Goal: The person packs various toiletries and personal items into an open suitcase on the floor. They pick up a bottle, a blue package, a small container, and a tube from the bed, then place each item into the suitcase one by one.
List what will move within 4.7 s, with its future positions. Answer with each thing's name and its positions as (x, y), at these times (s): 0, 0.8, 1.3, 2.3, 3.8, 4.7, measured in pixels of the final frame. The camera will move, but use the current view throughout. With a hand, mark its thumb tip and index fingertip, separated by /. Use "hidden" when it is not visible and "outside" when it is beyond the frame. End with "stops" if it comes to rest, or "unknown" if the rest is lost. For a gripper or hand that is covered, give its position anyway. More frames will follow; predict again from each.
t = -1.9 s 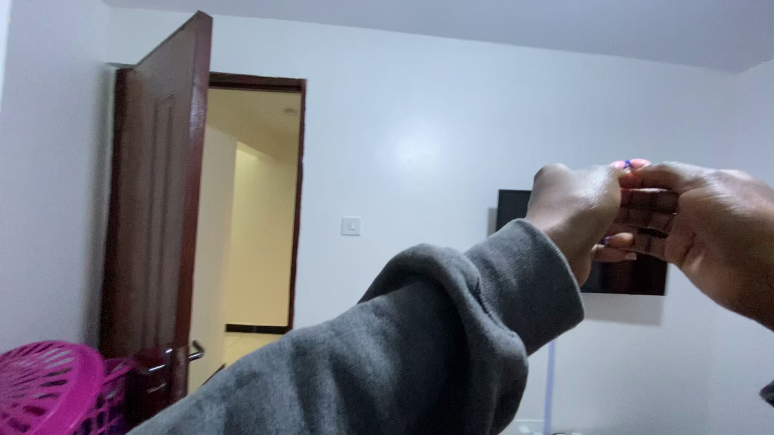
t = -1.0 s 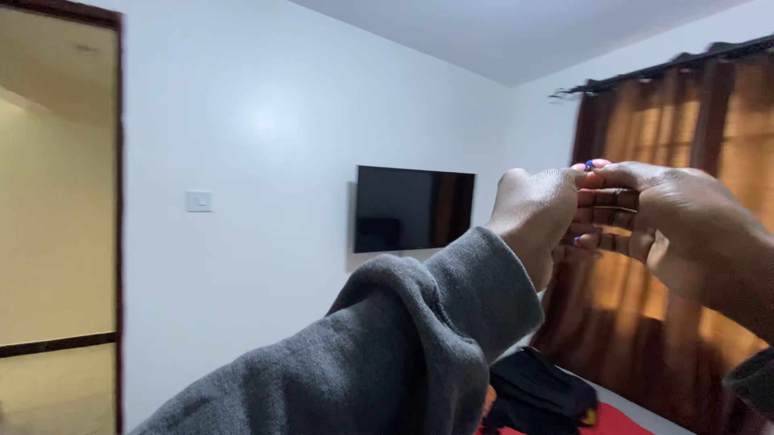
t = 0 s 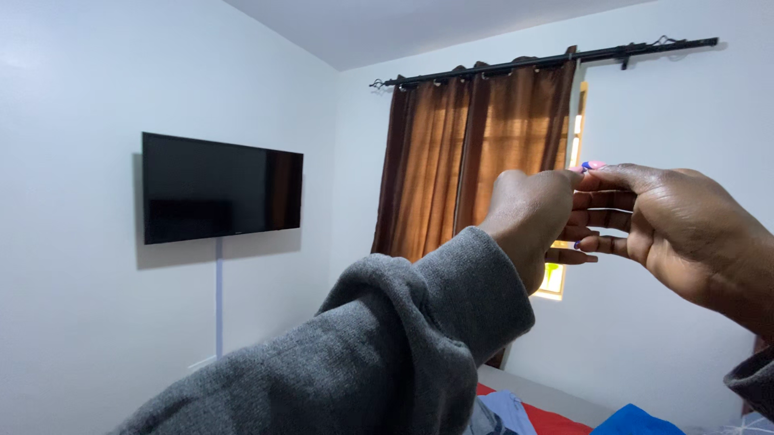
left hand: (568, 180)/(595, 198) (654, 242)/(676, 262) (627, 265)/(647, 280) (654, 410)/(657, 430) outside outside
right hand: (610, 170)/(578, 194) (684, 236)/(658, 256) (642, 257)/(630, 272) (687, 411)/(668, 420) outside outside

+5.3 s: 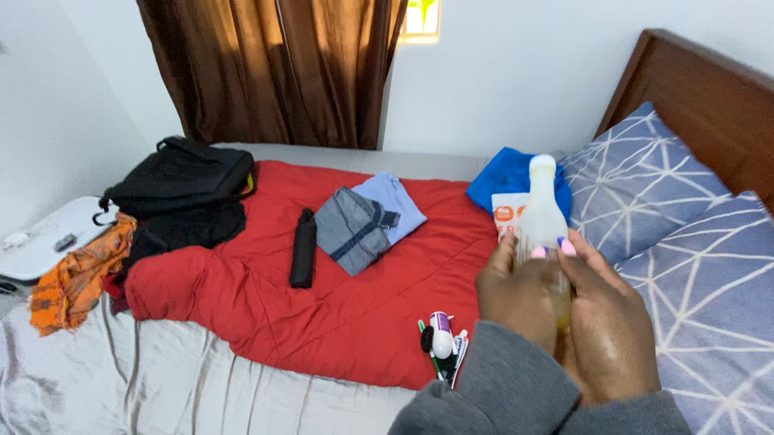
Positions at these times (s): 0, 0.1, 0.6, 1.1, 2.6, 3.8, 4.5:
translucent bottle of yellow liquid with white cap: (544, 239) (550, 203) outside hidden hidden hidden hidden
left hand: (543, 251)/(541, 227) (542, 210)/(541, 181) outside unknown
right hand: (575, 257)/(555, 240) (591, 213)/(560, 193) (761, 21)/(635, 32) unknown

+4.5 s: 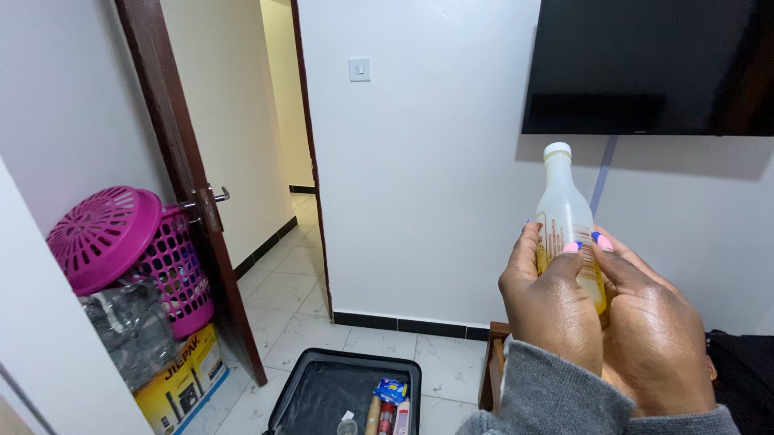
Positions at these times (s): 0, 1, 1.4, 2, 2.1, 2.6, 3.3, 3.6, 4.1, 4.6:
translucent bottle of yellow liquid with white cap: (567, 230) (460, 178) (422, 159) (374, 164) (374, 166) (358, 181) (354, 210) (352, 222) (341, 256) (332, 298)
left hand: (566, 251)/(537, 224) (453, 190)/(445, 174) (416, 175)/(405, 162) (386, 171)/(361, 166) (391, 171)/(359, 168) (375, 194)/(340, 186) (366, 230)/(340, 214) (358, 246)/(336, 240) (338, 284)/(330, 292) (328, 319)/(322, 325)
right hand: (616, 252)/(588, 234) (488, 180)/(468, 187) (447, 160)/(432, 168) (399, 162)/(381, 166) (399, 164)/(380, 167) (378, 172)/(363, 181) (358, 196)/(354, 203) (354, 213)/(354, 210) (342, 250)/(342, 242) (334, 276)/(336, 273)

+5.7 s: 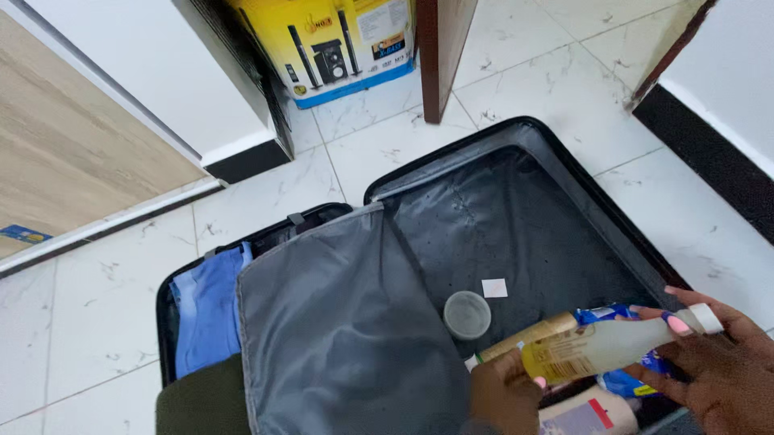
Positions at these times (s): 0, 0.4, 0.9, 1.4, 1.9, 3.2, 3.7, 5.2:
translucent bottle of yellow liquid with white cap: (607, 344) (552, 340) (519, 320) (506, 309) (492, 312) hidden hidden hidden
left hand: (535, 381)/(545, 358) (525, 365)/(522, 349) (506, 352)/(500, 330) (499, 338)/(492, 313) (497, 341)/(487, 318) outside unknown
right hand: (713, 321)/(669, 296) (600, 315)/(602, 300) (553, 311)/(559, 290) (546, 312)/(541, 289) (538, 323)/(539, 296) outside unknown

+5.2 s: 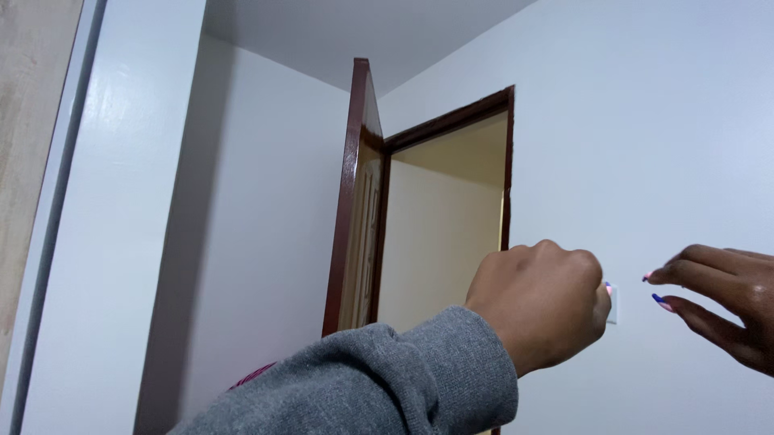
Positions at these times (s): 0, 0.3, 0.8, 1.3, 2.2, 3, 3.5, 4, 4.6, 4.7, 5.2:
left hand: (596, 294)/(567, 316) (614, 297)/(581, 326) (640, 279)/(594, 330) outside/(746, 317) unknown
right hand: (659, 304)/(647, 279) (719, 301)/(710, 279) outside outside unknown

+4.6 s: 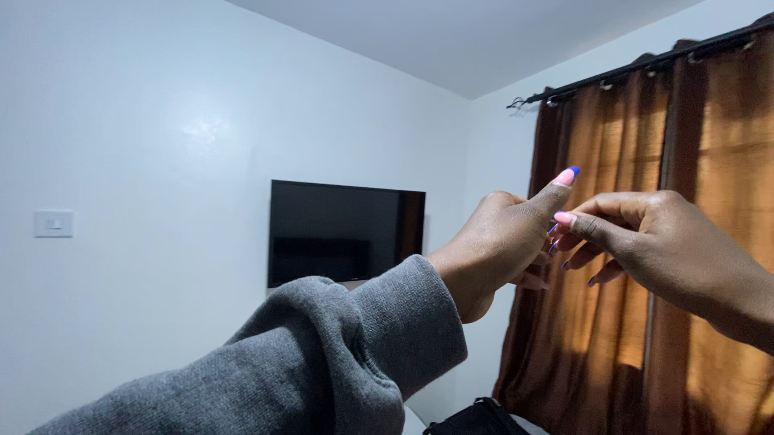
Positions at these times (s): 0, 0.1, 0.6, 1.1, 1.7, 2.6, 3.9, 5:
left hand: (565, 173)/(566, 245) (580, 171)/(577, 245) (638, 172)/(640, 247) (762, 196)/outside outside outside outside outside
right hand: (569, 219)/(569, 242) (585, 212)/(581, 236) (653, 217)/(648, 249) outside outside outside outside outside

